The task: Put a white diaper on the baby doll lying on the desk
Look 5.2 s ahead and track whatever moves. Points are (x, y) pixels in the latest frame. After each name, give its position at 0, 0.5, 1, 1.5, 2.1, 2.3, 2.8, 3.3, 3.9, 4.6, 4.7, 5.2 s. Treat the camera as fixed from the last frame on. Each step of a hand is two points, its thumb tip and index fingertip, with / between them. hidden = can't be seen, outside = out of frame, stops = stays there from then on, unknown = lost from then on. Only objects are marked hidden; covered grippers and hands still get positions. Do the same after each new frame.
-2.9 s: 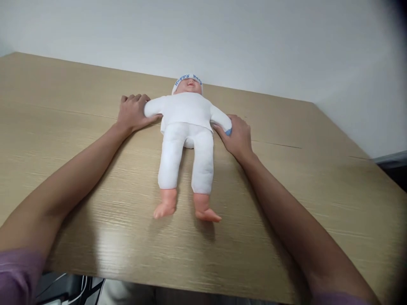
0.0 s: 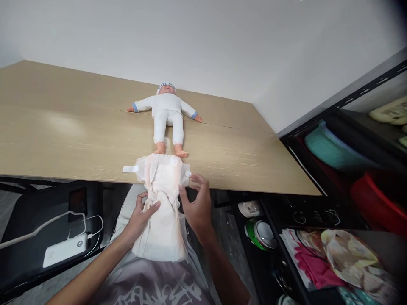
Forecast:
baby doll in white clothes: (167, 112) (167, 112) (167, 112) (169, 110) (170, 103) (168, 102) (164, 100) (165, 107) (163, 111) (165, 111) (165, 111) (165, 122)
white diaper: (162, 205) (162, 195) (164, 186) (164, 183) (166, 166) (166, 143) (165, 136) (163, 135) (163, 135) (166, 112) (166, 111) (166, 125)
left hand: (161, 200)/(151, 195) (150, 194)/(149, 196) (155, 144)/(180, 143) (178, 146)/(185, 146) (183, 97)/(189, 90) (182, 88)/(186, 93) (179, 108)/(181, 101) (154, 133)/(160, 127) (148, 142)/(156, 142) (161, 100)/(158, 102) (163, 96)/(159, 101) (160, 110)/(155, 114)
right hand: (179, 185)/(186, 174) (152, 179)/(156, 162) (152, 180)/(156, 162) (155, 181)/(156, 162) (152, 146)/(153, 133) (153, 127)/(155, 118) (171, 125)/(174, 120) unknown

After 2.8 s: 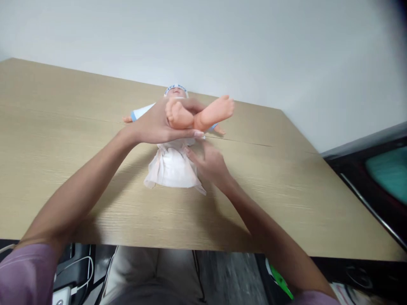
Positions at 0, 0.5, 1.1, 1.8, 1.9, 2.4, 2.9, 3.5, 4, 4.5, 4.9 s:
baby doll in white clothes: (180, 121) (180, 129) (175, 131) (177, 126) (176, 125) (177, 142) (175, 146) stops
white diaper: (176, 163) (175, 169) (175, 169) (178, 129) (177, 127) (178, 148) (177, 153) (176, 156) (177, 158) (179, 158) (178, 152)
left hand: (206, 138)/(208, 122) (160, 167)/(171, 155) (152, 174)/(163, 170) (172, 111)/(167, 113) (174, 105)/(168, 110) (170, 125)/(162, 130) (203, 144)/(197, 135) (198, 152)/(196, 134) (196, 150)/(195, 135) (196, 145)/(195, 119) (146, 142)/(139, 142)

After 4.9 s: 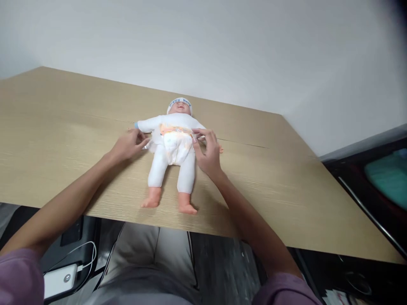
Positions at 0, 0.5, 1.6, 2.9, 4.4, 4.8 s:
left hand: (149, 138)/(143, 138) (149, 134)/(138, 139) (156, 123)/(153, 122) (169, 159)/(162, 156) (162, 154)/(163, 154) (151, 134)/(143, 119)
right hand: (194, 139)/(190, 131) (158, 138)/(158, 127) (181, 129)/(173, 126) (176, 163)/(182, 158) (184, 166)/(185, 159) (204, 142)/(212, 131)

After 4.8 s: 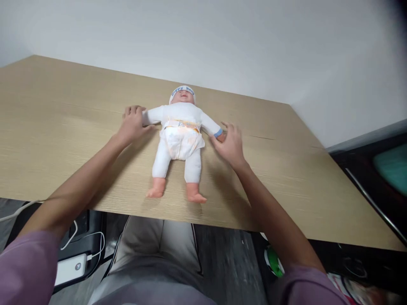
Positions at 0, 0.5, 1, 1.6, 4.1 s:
baby doll in white clothes: (181, 131) (198, 201) (165, 300) outside outside
white diaper: (181, 140) (207, 222) outside outside (165, 208)
left hand: (154, 127)/(145, 111) (150, 196)/(141, 181) outside/(111, 301) outside/(183, 284) outside
right hand: (210, 135)/(218, 123) (220, 165)/(217, 152) (177, 245)/(169, 229) (185, 250)/(187, 254) (182, 226)/(186, 222)

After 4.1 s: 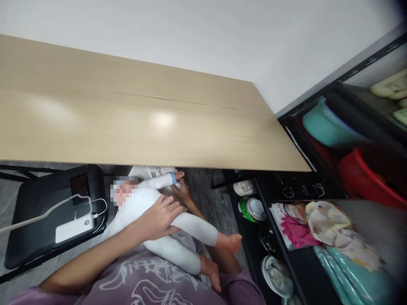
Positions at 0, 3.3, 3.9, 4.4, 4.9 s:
baby doll in white clothes: (156, 222) (156, 221) (153, 219) (160, 239) (180, 188)
white diaper: (156, 172) hidden (166, 192) stops
left hand: (181, 228)/(181, 215) (181, 228)/(182, 217) (165, 232)/(172, 214) (122, 239)/(119, 221) (145, 171)/(143, 159)

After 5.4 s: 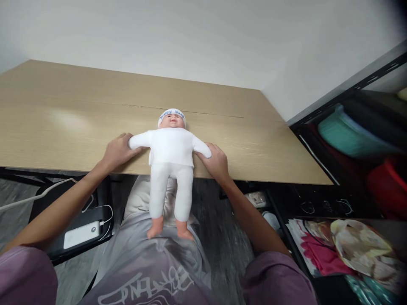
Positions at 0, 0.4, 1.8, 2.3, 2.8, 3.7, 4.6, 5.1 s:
baby doll in white clothes: (172, 161) (170, 136) (166, 103) stops
white diaper: (169, 200) (169, 200) (169, 200) (170, 203) (167, 209) (165, 192) (166, 182) (167, 172)
left hand: (145, 148)/(134, 143) (147, 127)/(137, 124) (147, 105)/(144, 99) (158, 195)/(156, 201) (169, 200)/(160, 201) (160, 185)/(150, 183) (154, 139)/(163, 126) (169, 137)/(180, 136)
right hand: (197, 150)/(202, 146) (191, 129)/(196, 126) (188, 117)/(193, 100) (185, 197)/(185, 192) (173, 197)/(175, 203) (183, 191)/(185, 184) (156, 165)/(160, 150) (157, 164)/(159, 148)

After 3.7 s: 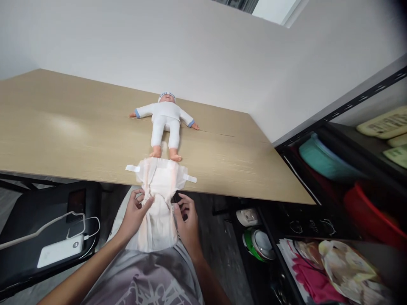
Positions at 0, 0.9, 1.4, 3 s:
baby doll in white clothes: (166, 119) (166, 119) (168, 118) (171, 110)
white diaper: (159, 203) (160, 194) (162, 183) hidden
left hand: (155, 196)/(145, 193) (152, 149)/(162, 139) (167, 149)/(177, 149) (177, 109)/(182, 103)
right hand: (177, 203)/(179, 196) (152, 175)/(157, 161) (153, 175)/(156, 159) unknown

